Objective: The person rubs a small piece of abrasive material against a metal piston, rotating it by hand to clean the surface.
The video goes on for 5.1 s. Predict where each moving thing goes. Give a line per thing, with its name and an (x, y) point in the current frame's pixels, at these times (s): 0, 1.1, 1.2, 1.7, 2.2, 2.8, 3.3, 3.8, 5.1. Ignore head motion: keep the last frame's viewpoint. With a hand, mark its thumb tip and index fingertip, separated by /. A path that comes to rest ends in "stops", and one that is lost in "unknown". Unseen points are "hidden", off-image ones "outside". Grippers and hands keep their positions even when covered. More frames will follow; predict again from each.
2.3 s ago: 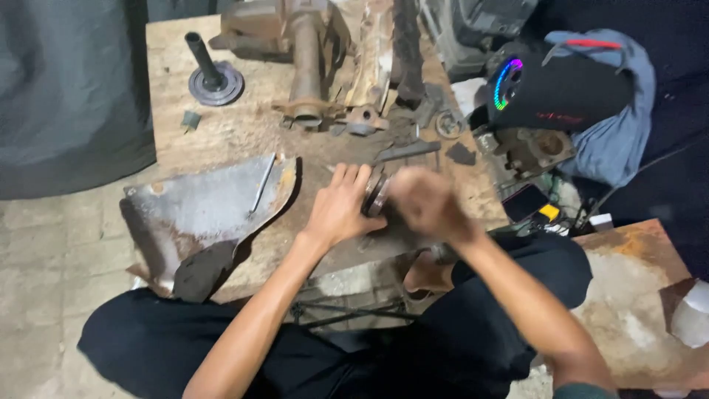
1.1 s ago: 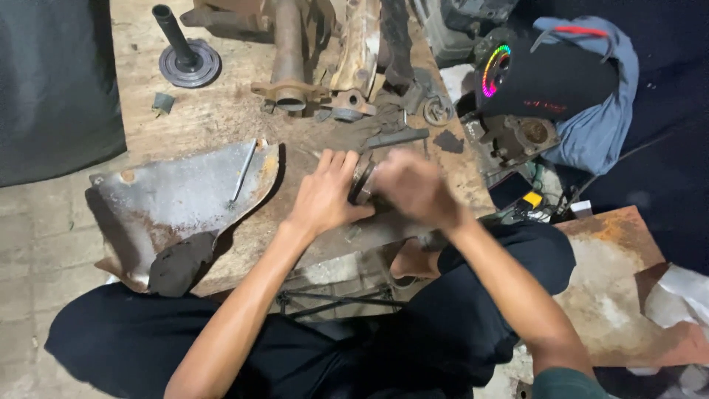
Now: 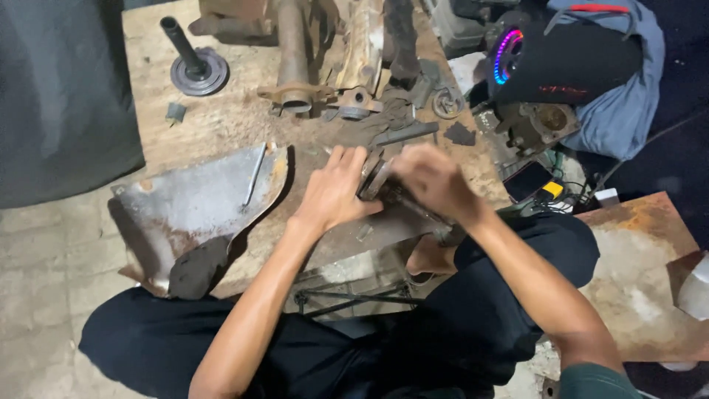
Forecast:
small piece of abrasive paper: hidden (381, 167) (381, 166) (393, 158) (384, 167) (386, 167) (390, 162) hidden (387, 160)
right hand: (395, 171)/(392, 170) (384, 192)/(382, 191) (376, 203)/(373, 201) (393, 166)/(392, 163) (383, 198)/(377, 200) (378, 205)/(377, 205) (393, 166)/(394, 160) (378, 199)/(374, 200) (387, 167)/(382, 152)

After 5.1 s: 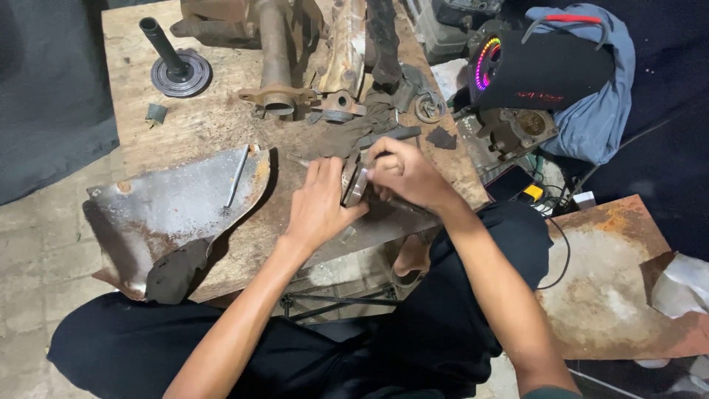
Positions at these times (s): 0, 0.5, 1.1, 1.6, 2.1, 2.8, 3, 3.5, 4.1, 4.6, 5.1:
small piece of abrasive paper: (370, 168) (375, 155) (373, 146) (376, 142) (388, 160) (394, 152) (408, 143) (381, 168) (373, 170) (370, 161) (373, 177)
right hand: (370, 175)/(365, 160) (381, 157)/(377, 149) (377, 144)/(378, 144) (394, 139)/(390, 134) (372, 169)/(376, 148) (395, 142)/(389, 129) (411, 136)/(403, 140) (374, 178)/(375, 174) (373, 178)/(365, 157) (368, 165)/(367, 146) (371, 183)/(373, 162)

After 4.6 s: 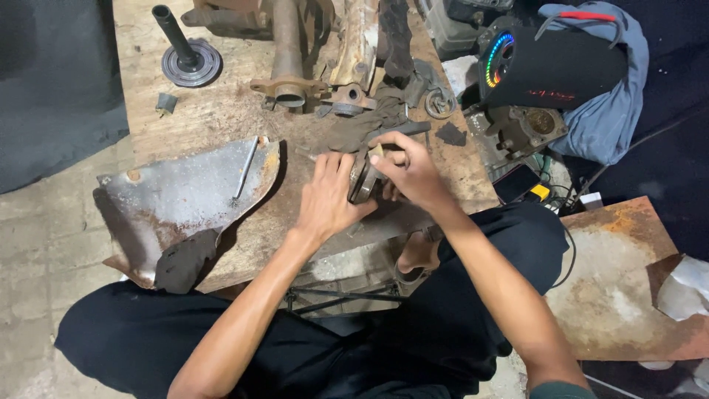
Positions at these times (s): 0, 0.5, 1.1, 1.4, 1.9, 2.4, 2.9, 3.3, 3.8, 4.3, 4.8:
small piece of abrasive paper: (377, 154) (379, 171) (380, 168) (380, 159) (407, 154) (377, 168) (377, 172) (373, 168) (377, 167) (374, 171) (376, 173)
right hand: (375, 158)/(373, 140) (377, 177)/(379, 155) (376, 176)/(372, 160) (374, 169)/(373, 143) (407, 134)/(408, 125) (379, 183)/(375, 152) (386, 165)/(382, 165) (382, 187)/(380, 186) (381, 172)/(379, 170) (383, 196)/(375, 195) (373, 209)/(368, 207)

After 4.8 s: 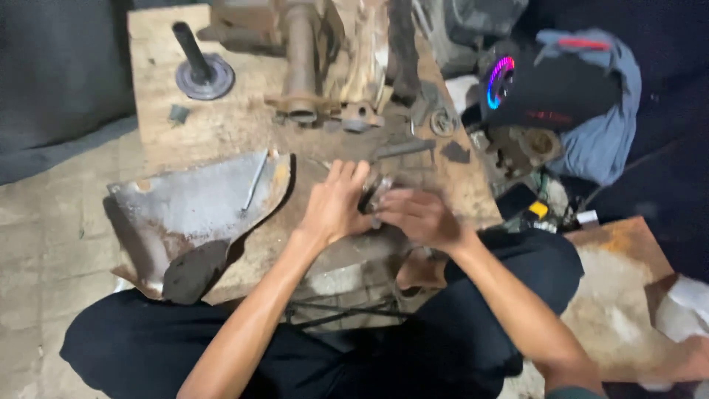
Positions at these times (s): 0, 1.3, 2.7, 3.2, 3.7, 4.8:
right hand: (381, 221)/(376, 218) (388, 207)/(383, 205) (383, 214)/(374, 211) (387, 190)/(387, 189) (386, 193)/(381, 192) (378, 211)/(377, 213)

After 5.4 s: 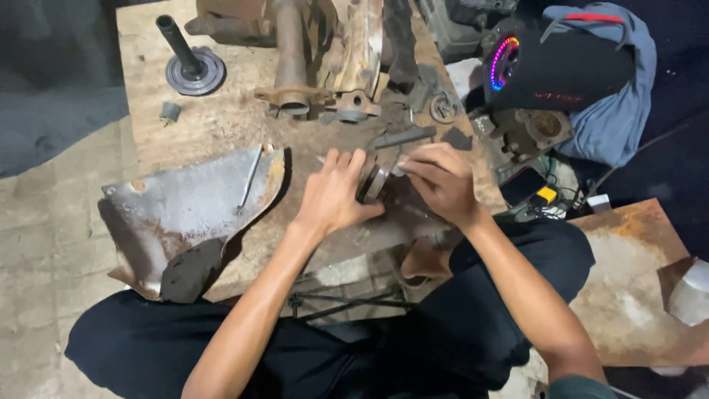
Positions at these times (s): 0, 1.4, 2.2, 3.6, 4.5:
small piece of abrasive paper: (399, 167) (383, 178) (386, 177) (388, 169) (390, 169)
right hand: (400, 169)/(398, 165) (380, 201)/(374, 199) (394, 183)/(392, 183) (390, 170)/(389, 170) (394, 173)/(390, 171)

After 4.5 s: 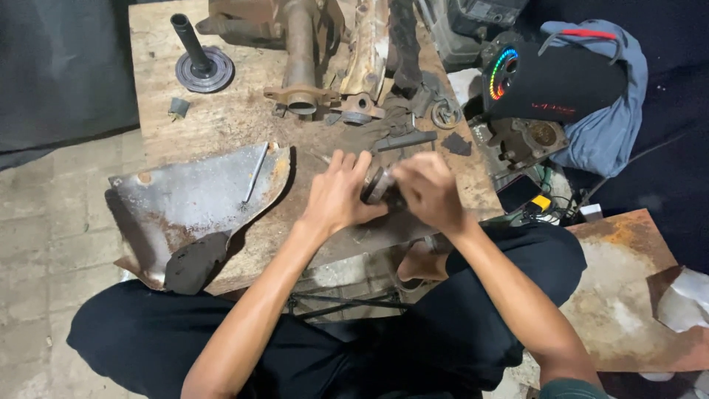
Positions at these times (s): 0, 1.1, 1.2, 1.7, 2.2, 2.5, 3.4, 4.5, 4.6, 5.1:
right hand: (395, 175)/(390, 173) (386, 203)/(375, 201) (397, 185)/(389, 181) (387, 199)/(378, 195) (395, 176)/(387, 170) (393, 179)/(386, 176) (394, 171)/(387, 167) (378, 196)/(374, 198) (388, 167)/(386, 167) (378, 200)/(379, 202)

